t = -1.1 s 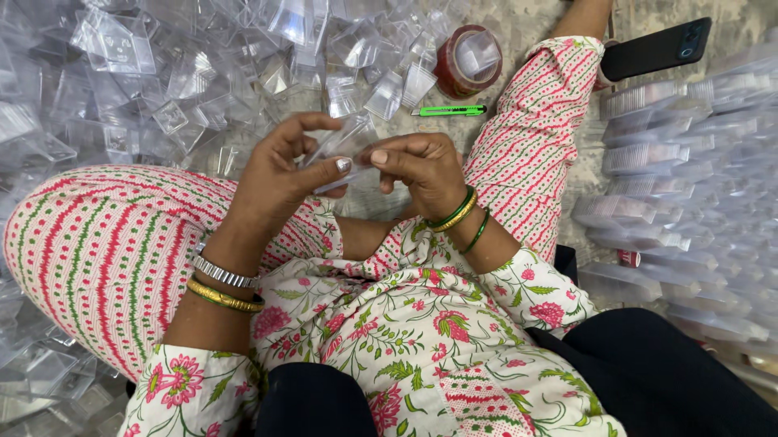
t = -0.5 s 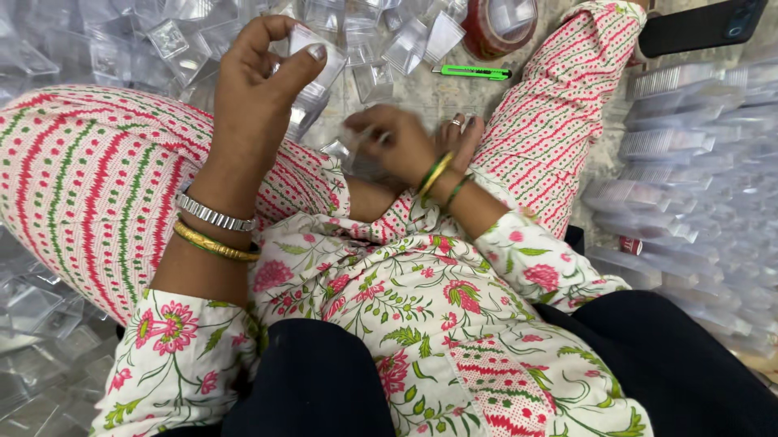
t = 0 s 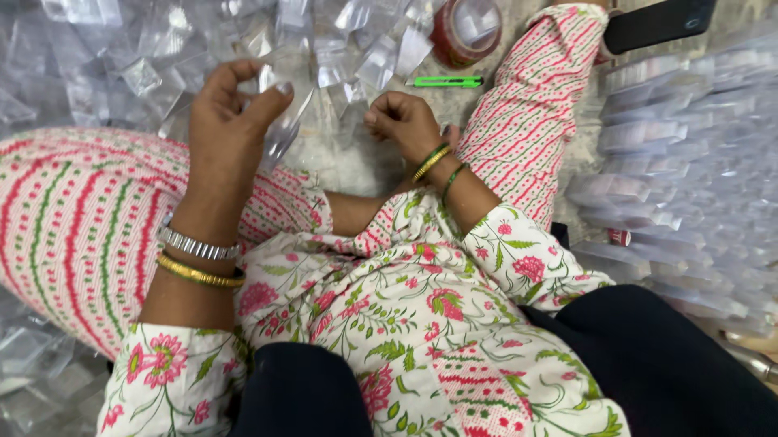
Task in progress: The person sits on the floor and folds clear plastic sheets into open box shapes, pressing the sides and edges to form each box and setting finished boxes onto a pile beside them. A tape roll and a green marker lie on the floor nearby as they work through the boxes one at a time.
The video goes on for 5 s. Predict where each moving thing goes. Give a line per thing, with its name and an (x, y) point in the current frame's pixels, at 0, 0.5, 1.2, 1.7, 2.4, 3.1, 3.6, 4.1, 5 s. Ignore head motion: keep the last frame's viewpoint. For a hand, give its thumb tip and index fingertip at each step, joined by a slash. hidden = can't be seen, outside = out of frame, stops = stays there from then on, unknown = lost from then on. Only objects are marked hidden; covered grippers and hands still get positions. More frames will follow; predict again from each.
stack of clear plastic boxes: (277, 121) (301, 162) (274, 117) (271, 121) (274, 122) (250, 109) (255, 118) (253, 123) (312, 171)
clear plastic box: (353, 121) (335, 128) hidden hidden hidden hidden hidden hidden hidden
clear plastic box: hidden hidden hidden hidden hidden (413, 52) (413, 52) (425, 81) (338, 128)
left hand: (287, 89)/(269, 70) (315, 133)/(319, 113) (259, 62)/(260, 79) (254, 59)/(263, 77) (259, 70)/(265, 84) (221, 53)/(230, 69) (228, 58)/(238, 74) (229, 63)/(239, 78) (336, 152)/(317, 116)
right hand: (365, 114)/(370, 117) (370, 117)/(363, 120) (344, 123)/(352, 100) (363, 76)/(359, 58) (328, 43)/(325, 11) (385, 126)/(380, 117) (423, 111)/(424, 100) (420, 103)/(424, 86) (366, 135)/(356, 126)

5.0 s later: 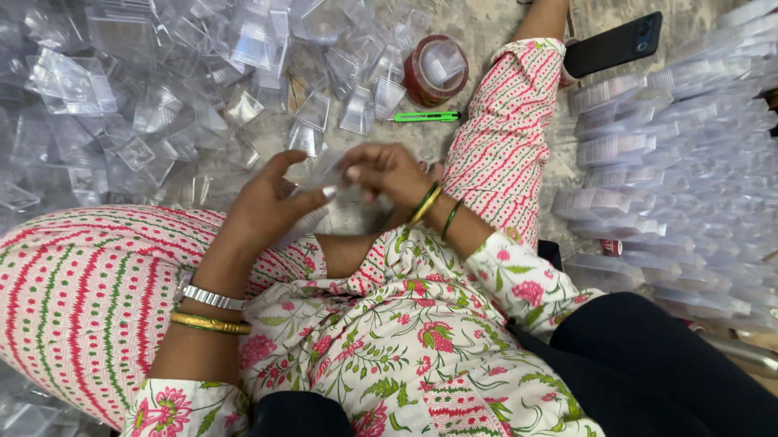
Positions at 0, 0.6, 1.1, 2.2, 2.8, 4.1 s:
stack of clear plastic boxes: (304, 216) (268, 166) (279, 191) (272, 181) (299, 198) (297, 200)
clear plastic box: (306, 137) (305, 139) (351, 139) hidden hidden hidden
clear plastic box: (314, 109) (314, 109) (314, 109) (338, 154) (338, 179) hidden
clear plastic box: hidden hidden hidden hidden (361, 114) (359, 129)
left hand: (326, 196)/(305, 163) (260, 126)/(251, 138) (282, 146)/(274, 155) (267, 135)/(259, 145) (321, 203)/(307, 158) (310, 171)/(295, 153)
right hand: (353, 176)/(343, 168) (318, 139)/(314, 112) (361, 131)/(358, 121) (357, 144)/(360, 134) (342, 168)/(343, 162) (371, 126)/(371, 116)

